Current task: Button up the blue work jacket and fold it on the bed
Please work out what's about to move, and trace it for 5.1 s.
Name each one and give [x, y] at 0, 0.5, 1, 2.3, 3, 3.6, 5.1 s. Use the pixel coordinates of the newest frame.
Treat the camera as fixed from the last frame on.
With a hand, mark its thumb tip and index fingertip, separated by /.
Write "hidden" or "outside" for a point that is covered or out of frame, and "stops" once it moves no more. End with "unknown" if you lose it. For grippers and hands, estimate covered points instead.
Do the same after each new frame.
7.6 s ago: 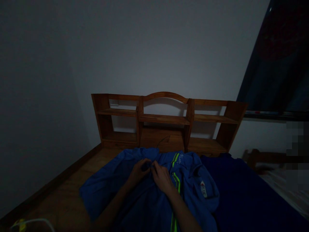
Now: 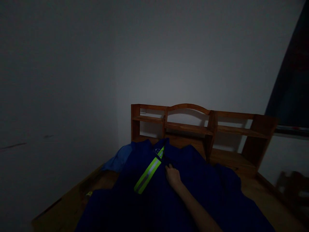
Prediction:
dark blue work jacket with reflective band: [171, 193] [180, 195] [182, 182] [185, 185] [182, 189] [182, 188] [186, 188]
right hand: [167, 172]/[166, 168] [179, 183]/[177, 176] [188, 166]/[190, 166] [188, 174]/[182, 164] [184, 173]/[181, 169] [186, 173]/[184, 171] [186, 168]/[183, 166]

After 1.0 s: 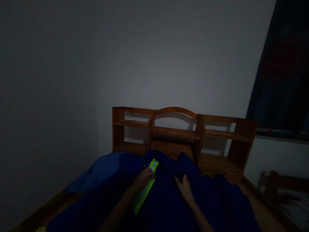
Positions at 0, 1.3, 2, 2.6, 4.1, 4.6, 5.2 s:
dark blue work jacket with reflective band: [169, 197] [171, 202] [167, 208] [168, 207] [172, 206] [172, 209] [172, 209]
left hand: [154, 176]/[155, 176] [148, 169]/[152, 164] [149, 167]/[154, 165] [150, 166]/[153, 157] [165, 180]/[169, 177] stops
right hand: [175, 176]/[177, 176] [175, 186]/[168, 175] [171, 186]/[168, 181] [173, 185]/[171, 183] [173, 180]/[170, 177] [171, 184]/[168, 179] [171, 183]/[168, 179]

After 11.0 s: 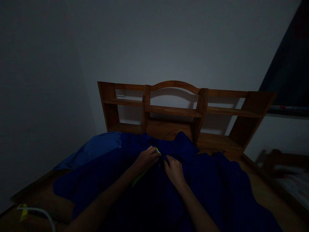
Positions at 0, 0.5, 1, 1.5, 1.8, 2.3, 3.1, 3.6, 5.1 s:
dark blue work jacket with reflective band: [165, 184] [165, 184] [163, 181] [166, 179] [168, 176] [169, 174] [168, 182] [169, 184] [169, 186]
left hand: [158, 158]/[162, 157] [156, 152]/[156, 153] [148, 147]/[150, 146] [174, 161]/[173, 162] [174, 164]/[177, 164] [175, 160]/[178, 159] [175, 160]/[177, 159] [174, 160]/[178, 156] [176, 162]/[181, 157]
right hand: [166, 160]/[164, 158] [163, 158]/[163, 156] [173, 169]/[172, 162] [184, 163]/[179, 159] [182, 161]/[180, 161] [182, 160]/[180, 161] [182, 160]/[180, 161] [182, 161]/[180, 162] [182, 160]/[181, 165]

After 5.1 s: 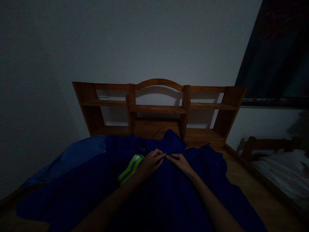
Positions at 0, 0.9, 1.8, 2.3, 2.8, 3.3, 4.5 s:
left hand: [162, 160]/[167, 154] [162, 157]/[166, 157] [164, 162]/[165, 161] [161, 159]/[159, 160] [177, 165]/[180, 162] [179, 164]/[180, 160] [179, 163]/[181, 161]
right hand: [168, 157]/[168, 161] [168, 158]/[169, 164] [169, 156]/[169, 162] [181, 167]/[179, 163] [182, 162]/[181, 163] [189, 165]/[185, 157] [184, 162]/[182, 163]

